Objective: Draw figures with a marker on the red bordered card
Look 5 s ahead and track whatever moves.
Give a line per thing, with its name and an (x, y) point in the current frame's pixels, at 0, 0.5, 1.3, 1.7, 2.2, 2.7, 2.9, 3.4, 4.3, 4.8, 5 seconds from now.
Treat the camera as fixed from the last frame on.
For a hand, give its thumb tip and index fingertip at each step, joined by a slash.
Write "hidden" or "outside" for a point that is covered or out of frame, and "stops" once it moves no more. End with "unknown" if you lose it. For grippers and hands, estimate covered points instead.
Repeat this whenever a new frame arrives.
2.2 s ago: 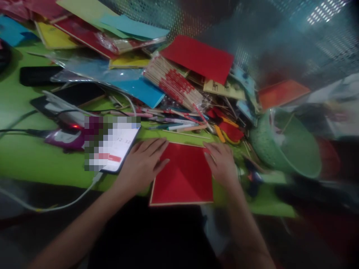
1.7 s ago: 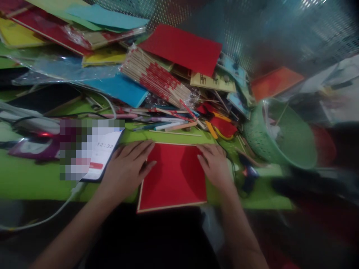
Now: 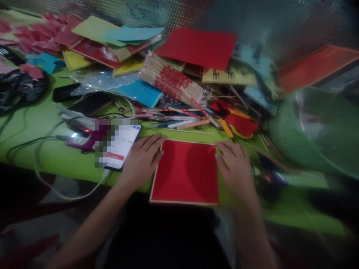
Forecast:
red bordered card: (186, 172) (186, 172) (186, 172) (186, 172) (186, 172) (186, 172) (186, 172) (181, 179) stops
left hand: (161, 151)/(165, 138) (162, 151)/(165, 139) (160, 151)/(162, 139) (159, 149)/(162, 139) (158, 150)/(161, 139) (159, 150)/(161, 137) (158, 150)/(162, 139) (154, 152)/(155, 149) (146, 161)/(145, 163) (141, 170)/(143, 164) (140, 176)/(144, 164)
right hand: (217, 154)/(213, 142) (217, 154)/(213, 143) (208, 157)/(205, 143) (205, 158)/(204, 144) (206, 157)/(204, 143) (211, 154)/(209, 141) (211, 155)/(208, 143) (209, 157)/(206, 145) (209, 159)/(205, 147) (205, 162)/(199, 153) (203, 164)/(198, 154)

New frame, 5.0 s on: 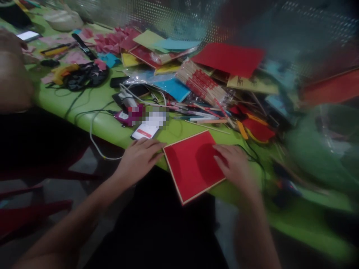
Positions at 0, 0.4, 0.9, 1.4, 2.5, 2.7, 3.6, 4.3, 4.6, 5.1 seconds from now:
thin wooden stick: (211, 128) (211, 128) (211, 128) (211, 128) (211, 128) (211, 128) (204, 128) (203, 132) stops
left hand: (162, 152)/(165, 145) (161, 158)/(167, 147) (164, 163)/(166, 158) (177, 147)/(185, 139) (183, 141)/(188, 131) (184, 142)/(189, 132) (182, 141)/(187, 132) (181, 136)/(186, 130) (182, 137)/(186, 130) (184, 137)/(187, 128)
right hand: (217, 155)/(212, 147) (215, 155)/(211, 147) (209, 155)/(208, 142) (202, 151)/(201, 135) (233, 144)/(230, 137) (228, 146)/(225, 140) (221, 130)/(218, 132) (222, 138)/(221, 141) (221, 139)/(220, 141) (227, 136)/(224, 137)

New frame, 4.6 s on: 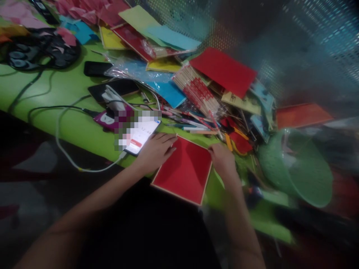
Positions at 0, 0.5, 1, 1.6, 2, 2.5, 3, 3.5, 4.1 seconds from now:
thin wooden stick: (194, 143) (196, 143) (195, 143) (196, 143) (196, 143) (197, 142) (196, 137) (187, 128) (189, 129)
yellow-handled cutters: (232, 138) (232, 138) (232, 138) (232, 138) (232, 138) (232, 138) (232, 138) (229, 133) (242, 136)
left hand: (175, 146)/(178, 138) (177, 147)/(180, 136) (176, 147)/(179, 136) (176, 147)/(180, 136) (176, 146)/(180, 136) (214, 148)/(213, 147) (212, 146)/(213, 149) (211, 130)/(208, 134) (213, 125)/(208, 130)
right hand: (210, 149)/(209, 151) (217, 148)/(214, 148) (218, 152)/(215, 152) (217, 152)/(215, 154) (218, 152)/(216, 154) (219, 151)/(217, 152) (219, 150)/(217, 151) (225, 138)/(233, 126) (233, 136)/(234, 128)

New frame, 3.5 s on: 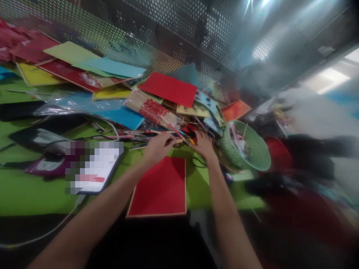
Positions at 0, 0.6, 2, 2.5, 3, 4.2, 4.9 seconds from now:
thin wooden stick: (153, 146) (154, 146) (154, 150) (155, 150) (157, 150) (159, 152) (159, 152)
yellow-handled cutters: (194, 137) (201, 138) (182, 145) (183, 146) (187, 144) stops
right hand: (191, 143)/(194, 131) (194, 140)/(194, 133) (177, 149)/(175, 143) (178, 150)/(176, 146) (181, 148)/(178, 143) (180, 147)/(179, 143) (181, 149)/(178, 145)

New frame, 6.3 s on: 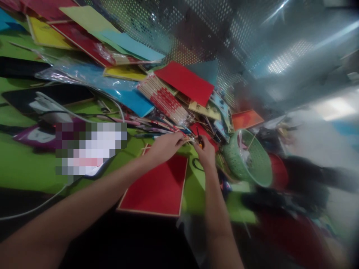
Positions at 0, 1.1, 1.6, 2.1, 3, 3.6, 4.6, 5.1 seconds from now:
left hand: (182, 141)/(180, 145) (177, 148)/(177, 149) (171, 155)/(177, 154) (176, 156)/(175, 158) (179, 156)/(178, 157) (179, 155)/(179, 156) (149, 173)/(152, 163) (143, 164)/(153, 158)
right hand: (194, 143)/(195, 138) (203, 140)/(204, 133) (199, 142)/(197, 136) (202, 166)/(199, 163) (200, 190)/(202, 186) (198, 188)/(199, 185) (186, 159)/(181, 155) (181, 155)/(180, 157)

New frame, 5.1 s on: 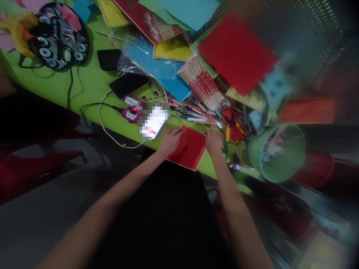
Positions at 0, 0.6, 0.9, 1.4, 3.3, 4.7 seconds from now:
blue glue gun: (234, 166) (234, 166) (234, 166) (234, 166) (235, 170) (195, 137)
right hand: (206, 134)/(205, 135) (205, 138)/(204, 138) (205, 137)/(204, 138) (214, 142)/(211, 141) (228, 170)/(226, 167) (190, 139)/(190, 145)

